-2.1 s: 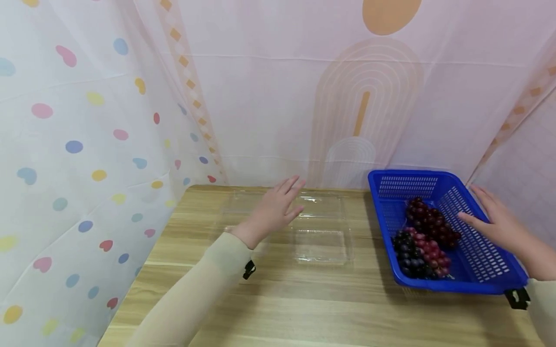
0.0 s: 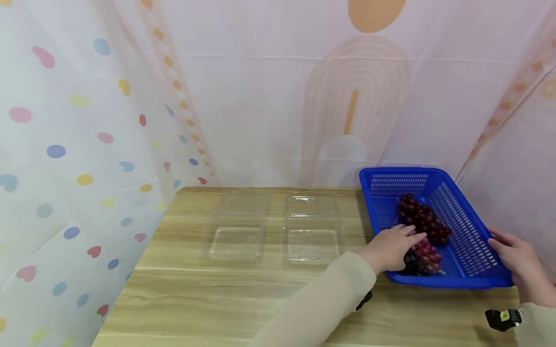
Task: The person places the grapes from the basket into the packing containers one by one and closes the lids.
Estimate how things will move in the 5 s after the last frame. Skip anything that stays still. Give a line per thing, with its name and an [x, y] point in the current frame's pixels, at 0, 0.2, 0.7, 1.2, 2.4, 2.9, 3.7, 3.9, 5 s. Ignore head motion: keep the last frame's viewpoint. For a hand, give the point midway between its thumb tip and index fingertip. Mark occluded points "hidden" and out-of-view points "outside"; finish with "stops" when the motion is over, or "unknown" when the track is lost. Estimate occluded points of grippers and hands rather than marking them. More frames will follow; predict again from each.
black grape bunch: [414, 266] [414, 266] [414, 266] [414, 265] [412, 263] [415, 259] [421, 255] [422, 252] [374, 216]
left hand: [400, 249] [398, 252] [389, 258] [392, 256] [397, 254] [401, 249] [405, 242] [402, 235] [352, 205]

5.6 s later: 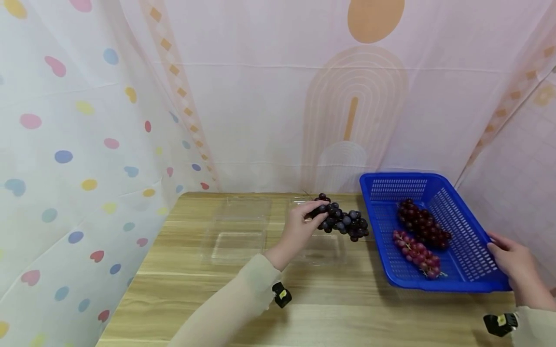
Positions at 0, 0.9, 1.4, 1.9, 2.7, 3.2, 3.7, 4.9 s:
black grape bunch: [340, 219] [317, 232] [316, 246] [316, 251] stops
left hand: [315, 208] [297, 223] [298, 236] [295, 241] [286, 236] [275, 230] [276, 236] [345, 224]

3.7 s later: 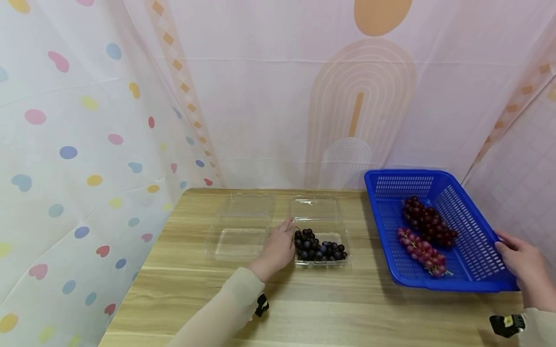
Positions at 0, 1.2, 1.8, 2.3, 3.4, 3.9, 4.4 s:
pink-red grape bunch: [423, 252] [423, 252] [423, 252] [423, 252] [418, 249] [416, 247] [419, 241]
left hand: [280, 232] [349, 222] [368, 231] stops
right hand: [486, 236] [487, 236] [484, 234] [431, 223] [402, 248] [404, 249] [401, 242]

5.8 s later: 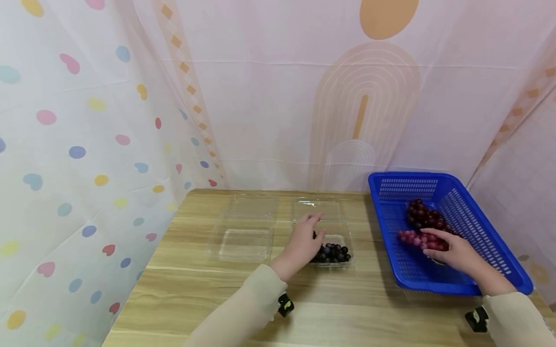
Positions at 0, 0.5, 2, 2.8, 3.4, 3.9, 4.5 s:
pink-red grape bunch: [424, 241] [426, 236] [320, 220] [317, 228] [317, 233] stops
left hand: [313, 219] [283, 229] [279, 236] stops
right hand: [407, 240] [412, 233] [306, 216] [306, 227] [310, 232] [318, 237] [309, 234]

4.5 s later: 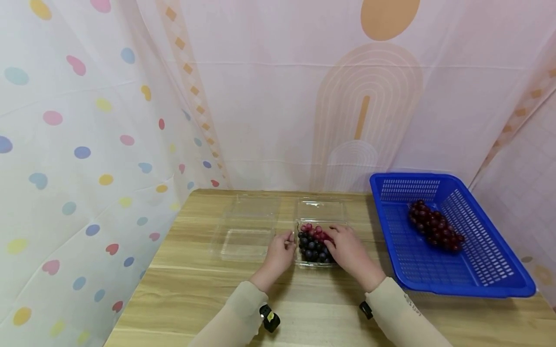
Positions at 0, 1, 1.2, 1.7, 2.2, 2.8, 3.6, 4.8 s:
right hand: [310, 234] [324, 210] [327, 208] [329, 205] [334, 192] [339, 192] [340, 228] [341, 253]

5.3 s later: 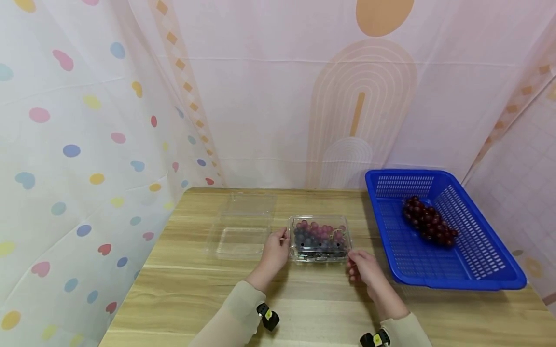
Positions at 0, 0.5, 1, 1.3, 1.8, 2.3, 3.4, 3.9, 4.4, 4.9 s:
left hand: [275, 232] [275, 232] [275, 232] [275, 232] [279, 256] [280, 256] [280, 256] [283, 264] [318, 245] [350, 228]
right hand: [335, 255] [335, 256] [339, 238] [337, 234] [337, 234] [337, 234] [337, 232] [329, 223] [355, 216] [389, 208]

